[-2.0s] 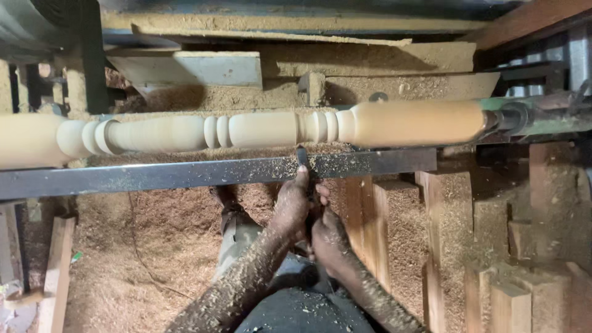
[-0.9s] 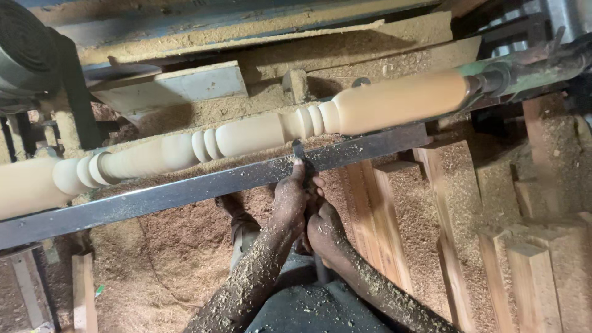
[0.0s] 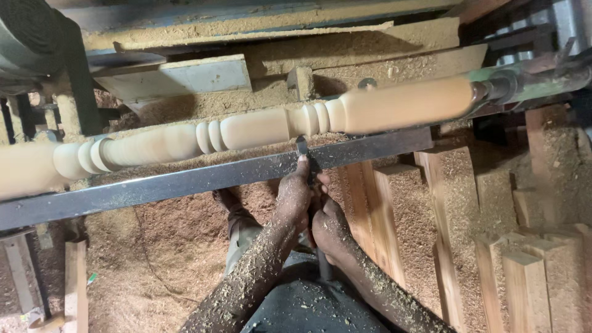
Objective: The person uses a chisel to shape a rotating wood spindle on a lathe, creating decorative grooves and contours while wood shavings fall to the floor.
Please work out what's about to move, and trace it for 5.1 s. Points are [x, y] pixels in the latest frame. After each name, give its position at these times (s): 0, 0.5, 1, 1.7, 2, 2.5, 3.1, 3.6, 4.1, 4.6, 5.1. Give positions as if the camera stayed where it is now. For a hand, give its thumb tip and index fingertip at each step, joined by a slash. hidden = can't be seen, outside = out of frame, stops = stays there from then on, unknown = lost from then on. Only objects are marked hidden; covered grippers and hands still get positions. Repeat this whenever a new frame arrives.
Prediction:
turning chisel with round black handle: [314, 209] [311, 211] [308, 208] [299, 208] [299, 206] [301, 205] [311, 204] [315, 203] [321, 204] [315, 202] [297, 214]
left hand: [300, 159]/[319, 174] [304, 159]/[323, 182] [302, 162]/[318, 178] [301, 168]/[312, 184] [300, 166]/[311, 186] [300, 165]/[313, 185] [303, 165]/[317, 178] [303, 166]/[321, 180] [303, 165]/[323, 175] [295, 164]/[314, 173] [281, 173]/[297, 182]
right hand: [314, 195]/[301, 197] [312, 200]/[299, 197] [311, 206]/[300, 203] [303, 195]/[289, 196] [303, 200]/[288, 193] [300, 201]/[288, 197] [306, 201]/[298, 193] [316, 202]/[312, 177] [325, 192]/[308, 198] [319, 186]/[300, 195] [302, 206]/[292, 204]

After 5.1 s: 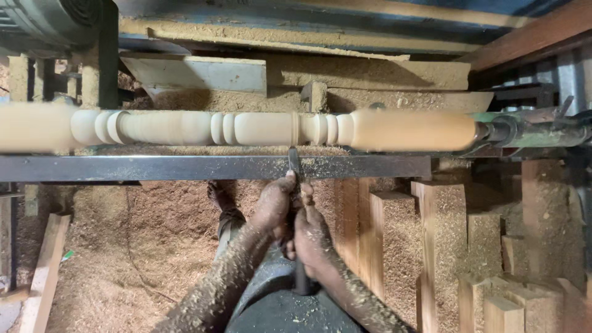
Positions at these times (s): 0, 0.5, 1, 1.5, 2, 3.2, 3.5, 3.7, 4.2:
turning chisel with round black handle: [298, 220] [323, 216] [298, 221] [312, 214] [290, 221] [298, 218] [294, 218] [314, 214] [294, 218]
right hand: [303, 213]/[293, 210] [321, 200]/[312, 210] [297, 218]/[294, 209] [311, 201]/[313, 195] [290, 215]/[289, 206] [297, 210]/[286, 208] [306, 205]/[294, 206] [318, 203]/[311, 210] [296, 208]/[293, 200]

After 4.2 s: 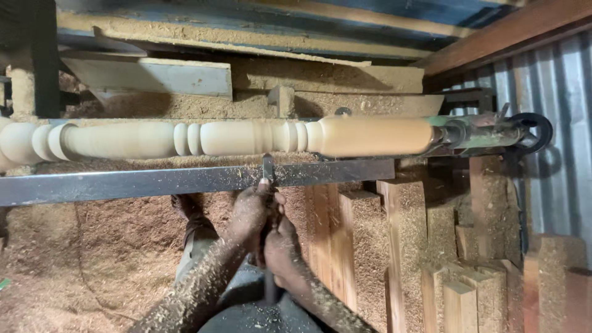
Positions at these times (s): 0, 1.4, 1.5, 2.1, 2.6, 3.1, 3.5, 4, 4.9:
turning chisel with round black handle: [269, 228] [269, 229] [273, 229] [267, 230] [281, 229] [261, 230] [259, 226] [282, 216] [278, 220]
left hand: [265, 185]/[275, 194] [266, 182]/[280, 203] [267, 185]/[281, 203] [264, 185]/[276, 200] [256, 187]/[276, 199] [251, 184]/[266, 192] [248, 180]/[263, 196] [256, 174]/[275, 187] [262, 176]/[276, 190]
right hand: [271, 217]/[267, 209] [269, 219]/[258, 219] [270, 218]/[261, 220] [266, 227]/[258, 217] [287, 233]/[279, 238] [265, 237]/[256, 242] [266, 233]/[259, 238] [286, 213]/[278, 225] [284, 224]/[273, 232]

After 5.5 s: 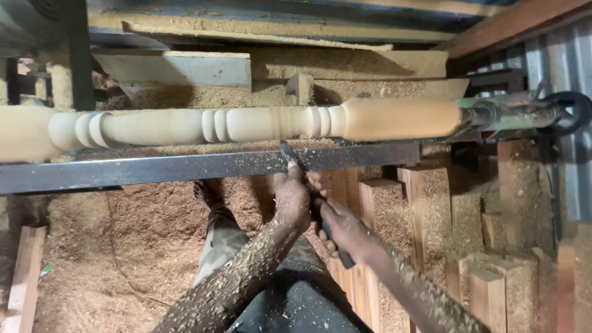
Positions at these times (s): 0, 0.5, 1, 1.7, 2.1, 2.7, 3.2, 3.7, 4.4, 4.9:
turning chisel with round black handle: [315, 204] [292, 213] [314, 207] [301, 212] [288, 214] [306, 215] [284, 215] [289, 206] [273, 214] [281, 213]
left hand: [292, 164]/[307, 174] [290, 166]/[299, 185] [295, 163]/[313, 181] [285, 167]/[297, 182] [289, 167]/[299, 179] [280, 174]/[297, 182] [264, 166]/[284, 182] [260, 163]/[282, 177] [268, 164]/[283, 178] [274, 163]/[289, 179]
right hand: [319, 201]/[311, 215] [298, 220]/[284, 231] [323, 215]/[315, 228] [307, 215]/[293, 227] [292, 222]/[276, 240] [310, 214]/[300, 222] [289, 216]/[277, 227] [294, 204]/[285, 218] [274, 220]/[265, 229] [286, 222]/[278, 230]

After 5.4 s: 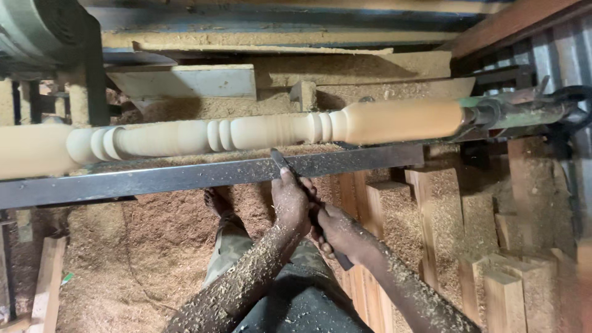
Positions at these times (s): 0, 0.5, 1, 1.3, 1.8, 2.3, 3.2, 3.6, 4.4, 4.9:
turning chisel with round black handle: [311, 209] [285, 221] [325, 208] [318, 214] [304, 220] [297, 221] [296, 213] [283, 210] [280, 215] [177, 298]
left hand: [282, 171]/[295, 179] [283, 175]/[295, 189] [298, 166]/[318, 181] [296, 169]/[316, 185] [291, 173]/[309, 191] [289, 171]/[304, 190] [290, 164]/[305, 183] [284, 165]/[296, 181] [285, 171]/[299, 186] [146, 294]/[151, 286]
right hand: [314, 210]/[309, 225] [286, 229]/[275, 239] [330, 209]/[326, 225] [321, 218]/[313, 229] [305, 219]/[298, 234] [297, 222]/[285, 240] [300, 214]/[289, 236] [289, 215]/[275, 236] [286, 219]/[268, 230] [179, 301]/[182, 285]

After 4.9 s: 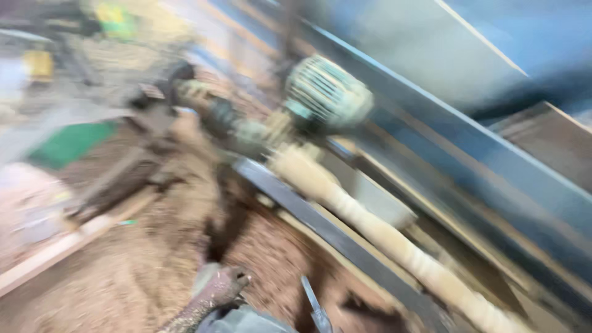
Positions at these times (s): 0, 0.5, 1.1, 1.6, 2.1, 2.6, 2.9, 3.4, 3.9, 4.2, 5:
turning chisel with round black handle: [317, 313] [128, 135] outside [10, 45] [10, 45] hidden hidden hidden hidden hidden hidden
wide flat dark steel chisel: hidden outside outside outside hidden hidden hidden hidden [377, 262] [445, 305] [473, 290]
left hand: [251, 283]/[253, 278] [96, 238]/[107, 239] outside outside [72, 83]/[66, 82] [190, 138]/[189, 134] [208, 144]/[206, 142] [206, 134]/[207, 133] [368, 280]/[379, 283] [452, 273]/[457, 283] [466, 273]/[467, 288]
right hand: [305, 314]/[306, 301] [142, 172]/[158, 171] outside [46, 126]/[45, 105] [172, 179]/[184, 179] [278, 278]/[285, 283] [310, 297]/[318, 293] [300, 277]/[296, 276] [350, 279]/[345, 274] [394, 322]/[391, 319] [422, 322]/[417, 315]

